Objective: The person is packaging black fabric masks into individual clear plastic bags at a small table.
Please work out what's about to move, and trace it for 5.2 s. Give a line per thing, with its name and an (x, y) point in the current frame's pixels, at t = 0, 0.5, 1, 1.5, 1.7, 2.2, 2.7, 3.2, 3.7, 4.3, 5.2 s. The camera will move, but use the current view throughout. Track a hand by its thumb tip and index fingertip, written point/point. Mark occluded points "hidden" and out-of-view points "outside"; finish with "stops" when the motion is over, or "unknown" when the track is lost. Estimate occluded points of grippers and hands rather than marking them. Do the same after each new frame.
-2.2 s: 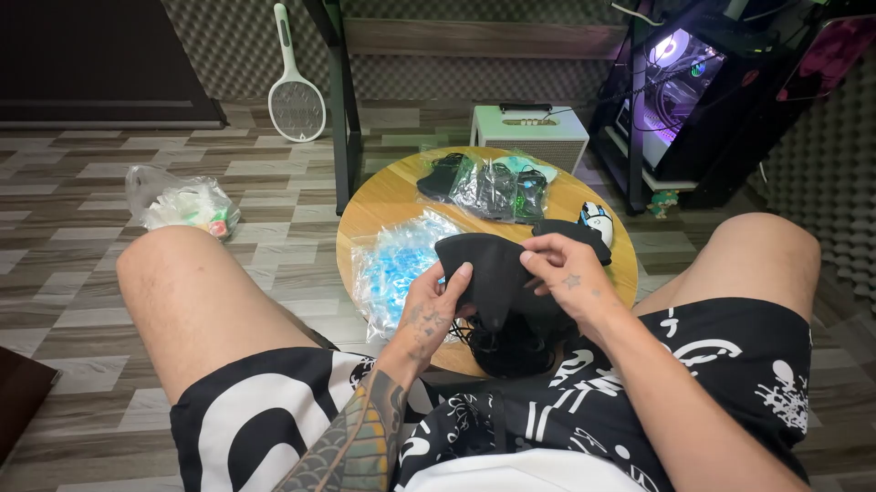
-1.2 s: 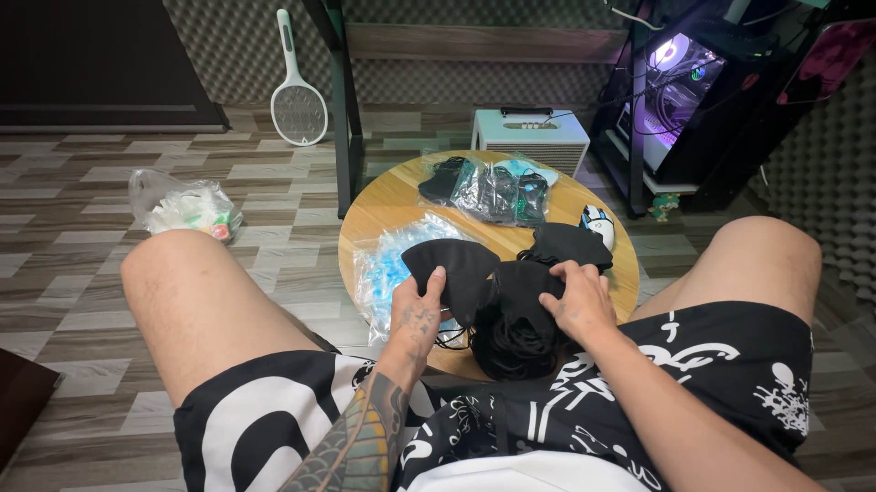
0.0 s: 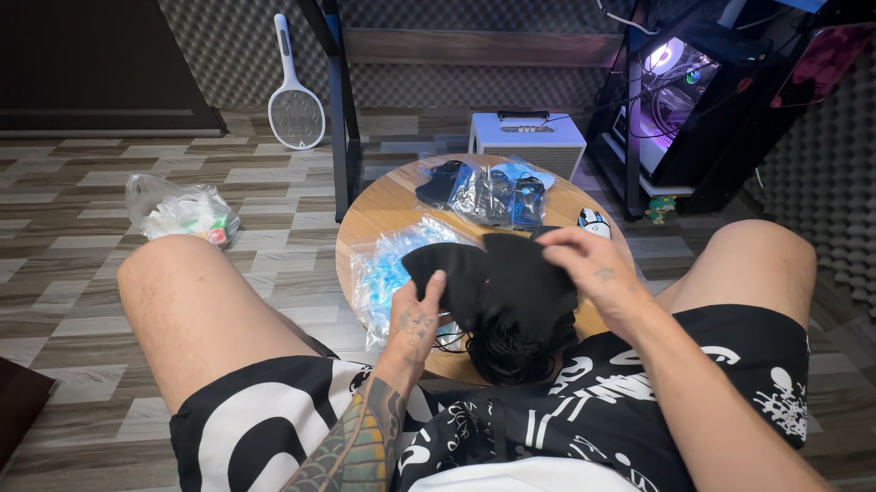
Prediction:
stack of black fabric masks: (449, 275) (473, 285) (485, 286) (492, 296) (491, 297) (487, 294) (458, 281) (444, 276) (445, 277) (440, 273) (480, 288)
black fabric mask: (527, 275) (489, 286) hidden hidden hidden hidden hidden hidden hidden hidden hidden
black fabric mask: hidden hidden hidden hidden hidden hidden hidden (518, 291) (521, 284) (518, 275) (488, 290)
left hand: (444, 267)/(446, 280) (480, 274)/(488, 299) (470, 266)/(483, 279) (447, 255)/(455, 252) (446, 253)/(457, 251) (437, 246)/(457, 243) (461, 271)/(459, 287) (435, 270)/(424, 284) (438, 271)/(431, 282) (445, 267)/(448, 274) (471, 260)/(481, 281)
right hand: (548, 250)/(540, 241) (507, 259)/(512, 255) (506, 258)/(509, 239) (514, 260)/(498, 264) (510, 263)/(497, 264) (507, 259)/(496, 255) (526, 250)/(522, 252) (536, 296)/(551, 271) (550, 270)/(549, 266) (536, 238)/(528, 227) (497, 252)/(502, 244)

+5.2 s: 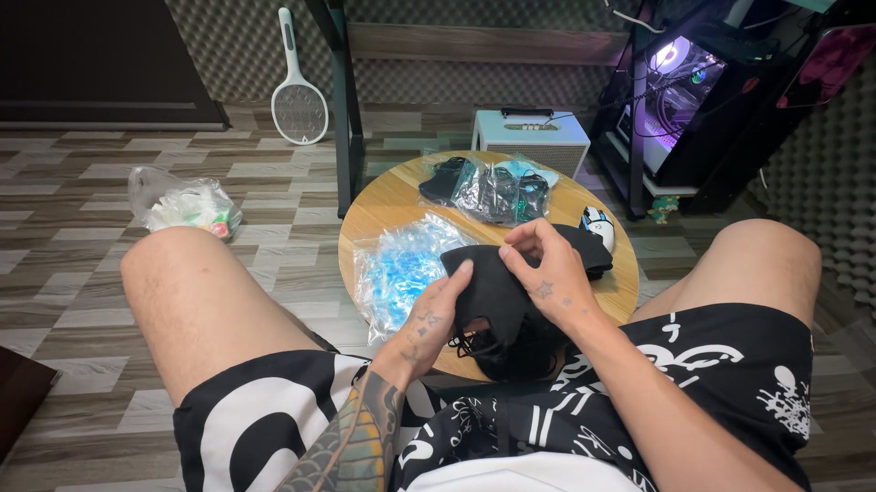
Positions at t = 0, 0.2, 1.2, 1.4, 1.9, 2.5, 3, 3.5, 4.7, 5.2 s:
stack of black fabric masks: (486, 286) (489, 286) (494, 286) (481, 279) (442, 266) (451, 268) (454, 273) (475, 283) (493, 292) (491, 293)
black fabric mask: hidden hidden hidden hidden (521, 289) (525, 287) (498, 277) (489, 284) hidden hidden
left hand: (477, 257)/(487, 279) (480, 257)/(488, 277) (494, 262)/(504, 276) (486, 269)/(485, 286) (441, 261)/(441, 274) (450, 264)/(447, 276) (467, 259)/(469, 274) (494, 278)/(492, 287) (450, 246)/(462, 244) (440, 240)/(462, 241)
right hand: (504, 249)/(508, 241) (509, 239)/(499, 239) (506, 242)/(498, 244) (507, 234)/(498, 239) (538, 293)/(552, 270) (558, 264)/(554, 259) (515, 249)/(517, 240) (507, 250)/(512, 250) (512, 256)/(497, 260) (509, 257)/(499, 261)

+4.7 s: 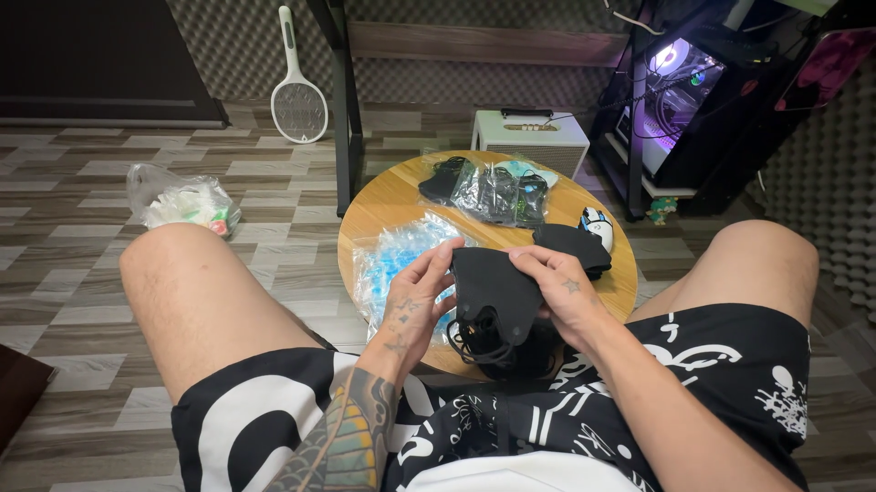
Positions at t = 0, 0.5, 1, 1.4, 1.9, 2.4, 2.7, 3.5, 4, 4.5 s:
stack of black fabric masks: (494, 291) (492, 291) (489, 281) (455, 262) (441, 261) (446, 262) (448, 262) (484, 280) (493, 283) (489, 290)
black fabric mask: hidden hidden hidden (519, 289) (519, 289) (533, 270) (529, 266) (493, 277) hidden hidden
left hand: (451, 244)/(463, 243) (442, 239)/(463, 239) (495, 277)/(497, 290) (452, 256)/(457, 272) (436, 261)/(443, 270) (439, 262)/(446, 269) (450, 261)/(455, 270) (448, 229)/(494, 268) (471, 243)/(489, 257) (442, 240)/(458, 234)
right hand: (513, 255)/(498, 259) (510, 255)/(500, 260) (503, 239)/(492, 235) (531, 281)/(543, 265) (536, 293)/(553, 270) (570, 255)/(565, 251) (551, 234)/(545, 227) (510, 245)/(514, 237) (514, 240)/(503, 246) (512, 255)/(495, 262)

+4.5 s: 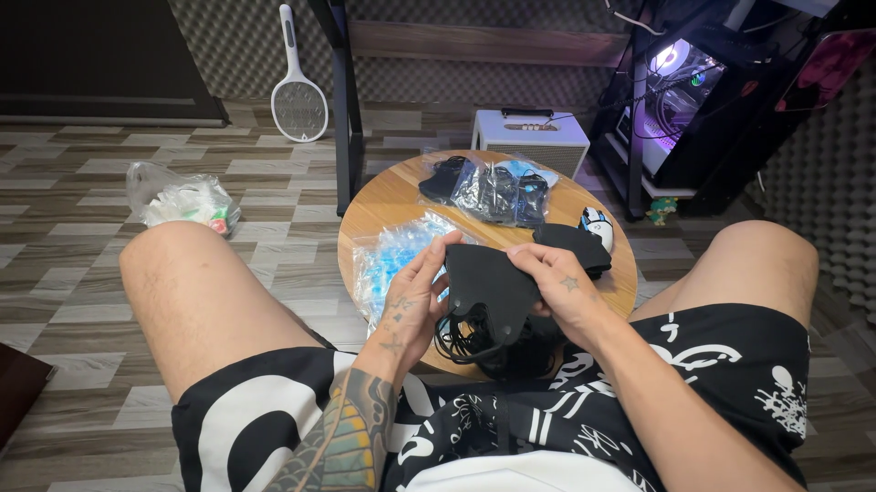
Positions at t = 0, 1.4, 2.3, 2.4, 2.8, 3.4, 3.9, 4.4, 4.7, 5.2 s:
stack of black fabric masks: (490, 290) (441, 264) (445, 265) (446, 265) (465, 277) (480, 285) (486, 283) stops
black fabric mask: hidden (521, 288) (540, 259) (537, 256) (486, 275) (488, 285) hidden hidden hidden hidden
left hand: (443, 240)/(459, 234) (439, 254)/(436, 264) (443, 255)/(443, 266) (444, 254)/(444, 265) (486, 275)/(483, 284) (497, 281)/(493, 290) (472, 249)/(484, 263) (450, 243)/(462, 237) (443, 242)/(457, 237) (438, 232)/(462, 232)
right hand: (513, 255)/(496, 262) (534, 289)/(552, 268) (573, 233)/(569, 227) (557, 230)/(554, 220) (500, 247)/(503, 239) (499, 256)/(500, 245) (506, 236)/(502, 232) (515, 251)/(502, 258) stops

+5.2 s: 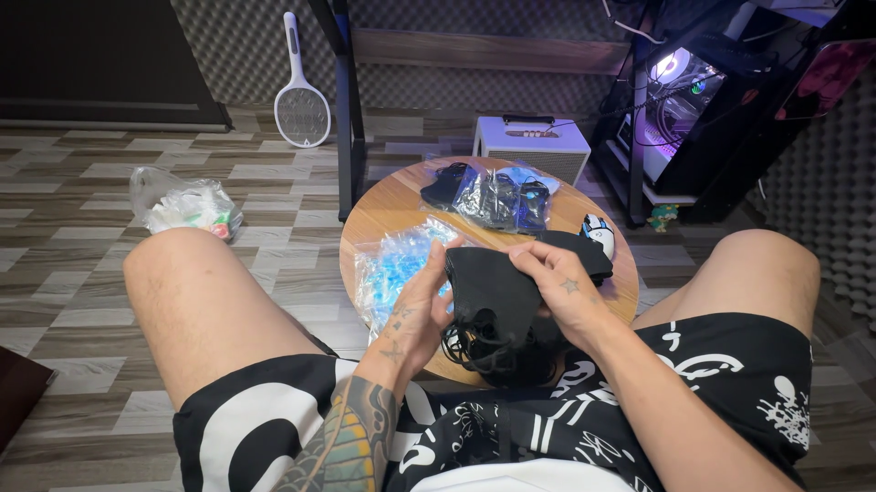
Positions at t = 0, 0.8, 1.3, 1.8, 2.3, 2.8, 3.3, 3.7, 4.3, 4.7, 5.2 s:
stack of black fabric masks: (493, 292) (437, 268) (449, 271) (448, 271) (448, 272) (446, 269) (468, 284) (484, 286) (492, 287) (490, 297) (488, 287)
black fabric mask: hidden (523, 296) (523, 296) (523, 296) (524, 295) (549, 275) (493, 283) (492, 286) hidden hidden hidden
left hand: (442, 239)/(466, 240) (433, 265)/(436, 278) (446, 266)/(450, 278) (444, 266)/(446, 277) (445, 268)/(448, 280) (444, 262)/(448, 276) (487, 272)/(491, 293) (489, 262)/(496, 289) (463, 242)/(477, 261) (447, 248)/(460, 244) (493, 275)/(492, 289)
right hand: (513, 255)/(501, 262) (536, 301)/(551, 279) (543, 290)/(555, 275) (551, 280)/(552, 272) (550, 278)/(548, 275) (576, 246)/(571, 239) (502, 246)/(509, 241) (503, 249)/(507, 245) (509, 248)/(502, 249) (506, 264)/(499, 276) (501, 241)/(496, 243)

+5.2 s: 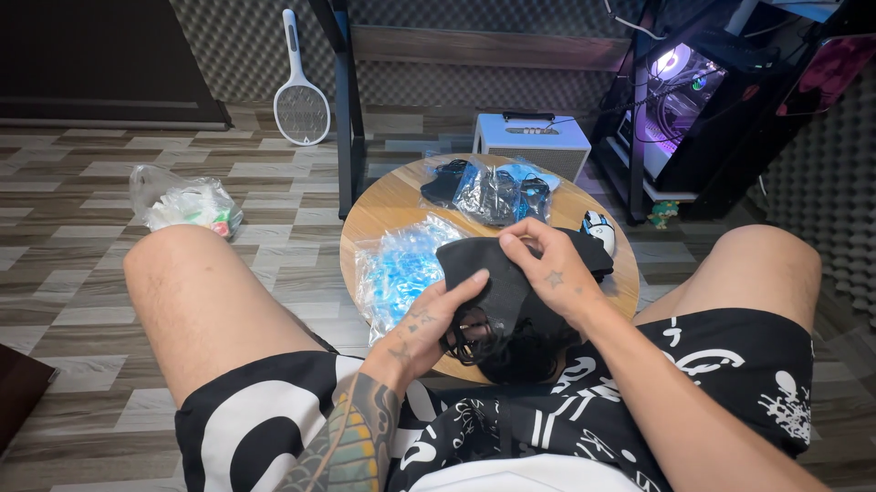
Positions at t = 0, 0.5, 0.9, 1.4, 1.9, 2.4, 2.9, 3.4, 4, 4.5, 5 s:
stack of black fabric masks: (489, 283) (439, 270) (450, 274) (449, 273) (467, 284) (480, 284) (490, 284) (495, 294) (494, 294) (452, 273) (447, 273)
black fabric mask: hidden (522, 294) (526, 294) (549, 277) (488, 283) (491, 284) hidden hidden hidden hidden hidden
left hand: (493, 271)/(492, 284) (440, 265)/(436, 278) (449, 268)/(450, 277) (446, 269)/(446, 276) (491, 278)/(490, 289) (500, 275)/(499, 296) (495, 277)/(497, 282) (450, 246)/(460, 238) (450, 244)/(463, 242) (453, 264)/(444, 279) (441, 267)/(438, 275)
right hand: (501, 237)/(496, 239) (542, 294)/(550, 277) (550, 294)/(563, 281) (582, 252)/(572, 249) (501, 254)/(503, 249) (501, 251)/(509, 247) (502, 245)/(505, 233) (511, 259)/(498, 263) (508, 261)/(497, 263) (533, 247)/(528, 246) (546, 296)/(559, 277)

